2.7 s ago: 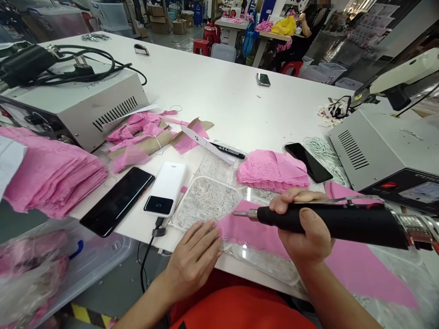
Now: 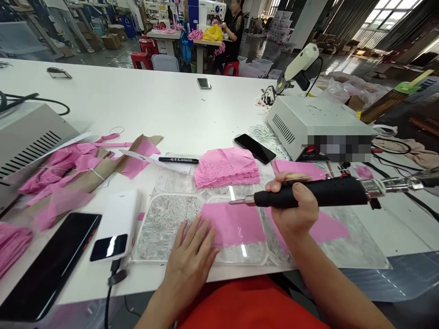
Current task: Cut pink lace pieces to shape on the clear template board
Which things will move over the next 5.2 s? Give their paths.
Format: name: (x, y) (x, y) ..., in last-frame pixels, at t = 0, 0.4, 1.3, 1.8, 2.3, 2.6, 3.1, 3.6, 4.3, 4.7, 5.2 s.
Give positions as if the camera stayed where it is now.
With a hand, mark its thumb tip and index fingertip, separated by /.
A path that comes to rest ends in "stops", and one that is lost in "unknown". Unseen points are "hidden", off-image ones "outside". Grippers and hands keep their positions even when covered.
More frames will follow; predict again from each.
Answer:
black handheld cutting tool: (312, 194) (278, 192) (303, 188) (306, 190) (338, 189) (329, 190) (346, 187) (347, 193) (353, 197) (368, 210) (367, 213)
right hand: (294, 186)/(289, 182) (258, 185)/(256, 182) (282, 182)/(279, 179) (284, 184)/(283, 182) (318, 180)/(314, 179) (308, 183)/(304, 180) (322, 179)/(318, 177) (326, 184)/(321, 182) (326, 191)/(322, 189) (346, 204)/(337, 199) (339, 207)/(334, 203)

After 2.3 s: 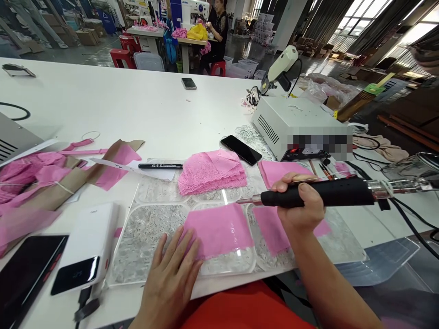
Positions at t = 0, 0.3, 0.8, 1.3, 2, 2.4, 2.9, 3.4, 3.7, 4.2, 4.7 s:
black handheld cutting tool: (319, 194) (310, 195) (325, 191) (327, 197) (332, 201) (347, 214) (346, 217) (417, 216) outside outside outside
left hand: (197, 257)/(203, 242) (197, 258)/(203, 242) (196, 257)/(204, 241) (197, 257)/(205, 241) (198, 257)/(205, 242) (196, 257)/(204, 243) (196, 257)/(204, 243) (224, 257)/(235, 247) (282, 256)/(291, 252) (279, 250)/(286, 249) (290, 256)/(296, 243)
right hand: (299, 185)/(296, 184) (290, 188)/(287, 185) (303, 183)/(300, 182) (307, 189)/(303, 186) (308, 195)/(304, 193) (326, 209)/(318, 203) (321, 211)/(315, 208) (395, 208)/(387, 201) outside outside (418, 211)/(411, 203)

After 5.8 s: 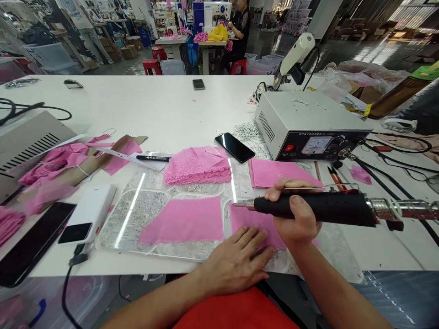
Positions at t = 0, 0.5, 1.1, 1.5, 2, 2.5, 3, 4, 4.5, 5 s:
black handheld cutting tool: (319, 207) (309, 204) (347, 202) (415, 226) (401, 222) (409, 224) (385, 217) (351, 211) (338, 206) outside
left hand: (271, 278)/(274, 248) (270, 277)/(273, 248) (265, 265)/(268, 245) (254, 247)/(261, 231) (256, 249)/(261, 231) (254, 249)/(262, 232) (255, 251)/(260, 233) (257, 255)/(259, 234) (258, 254)/(259, 235) (259, 254)/(264, 234)
right hand: (290, 197)/(288, 189) (283, 195)/(282, 188) (320, 191)/(317, 184) (386, 210)/(378, 204) (374, 208)/(369, 202) (376, 208)/(371, 204) (354, 203)/(352, 202) (323, 200)/(321, 196) (312, 194)/(312, 191) outside

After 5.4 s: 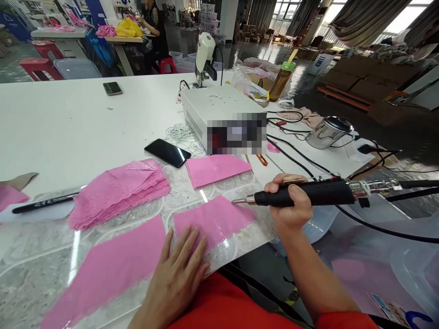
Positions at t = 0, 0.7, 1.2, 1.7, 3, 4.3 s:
black handheld cutting tool: (307, 194) (317, 193) (325, 198) (349, 207) (362, 217) (351, 211)
left hand: (207, 261)/(209, 239) (205, 257)/(208, 238) (205, 256)/(208, 237) (205, 257)/(209, 237) (255, 253)/(257, 234) (261, 249)/(261, 226)
right hand: (290, 188)/(287, 184) (299, 187)/(295, 185) (307, 192)/(302, 190) (327, 199)/(321, 195) (338, 205)/(335, 202) (325, 202)/(322, 199)

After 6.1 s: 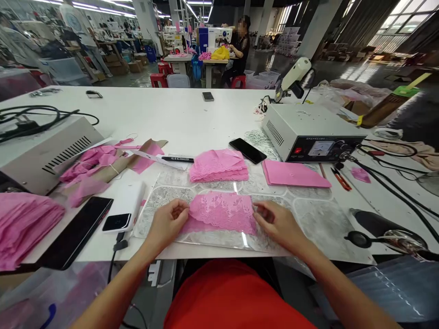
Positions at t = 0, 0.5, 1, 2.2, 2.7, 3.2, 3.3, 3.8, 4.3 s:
pink lace piece: (218, 224) (215, 220) (213, 220) (157, 166) (160, 168) (168, 165) (173, 164) (180, 164) (148, 165)
pink lace piece: (221, 211) (216, 212) (215, 214) (156, 164) (159, 165) (168, 162) (173, 161) (180, 160) (148, 162)
left hand: (190, 210)/(190, 211) (178, 222)/(181, 224) (179, 232)/(183, 233) (144, 163)/(146, 157) (144, 177)/(147, 174) (155, 171)/(155, 174) (169, 170)/(170, 173) (180, 165)/(180, 168) (182, 173)/(183, 171)
right hand: (253, 214)/(252, 208) (244, 200)/(243, 201) (244, 229)/(236, 228) (173, 176)/(174, 180) (178, 178)/(178, 181) (209, 162)/(203, 163) (225, 164)/(221, 165) (206, 151)/(203, 153) (186, 160)/(186, 156)

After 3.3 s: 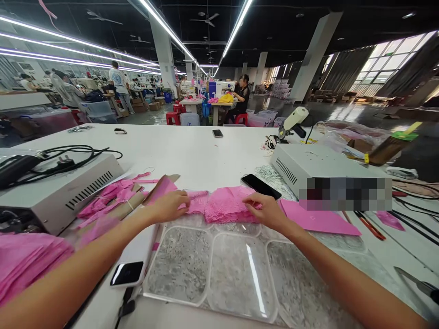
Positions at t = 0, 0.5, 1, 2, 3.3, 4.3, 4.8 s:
pink lace piece: (195, 205) (202, 204) (170, 205) (171, 209) stops
pink lace piece: (195, 202) (203, 201) (171, 202) (171, 206) stops
pink lace piece: hidden hidden hidden hidden hidden (225, 201) (232, 250)
black marker pen: hidden hidden hidden (185, 190) (188, 181) stops
left hand: (187, 209)/(188, 211) (197, 202)/(197, 205) (198, 211)/(198, 208) (198, 213)/(199, 205) (220, 211)/(217, 205) (208, 196)/(213, 197) (200, 262)/(209, 268)
right hand: (245, 204)/(240, 205) (223, 189)/(220, 191) (202, 196)/(201, 191) (205, 193)/(194, 191) (245, 210)/(241, 211) (241, 202)/(238, 202) (267, 268)/(258, 271)

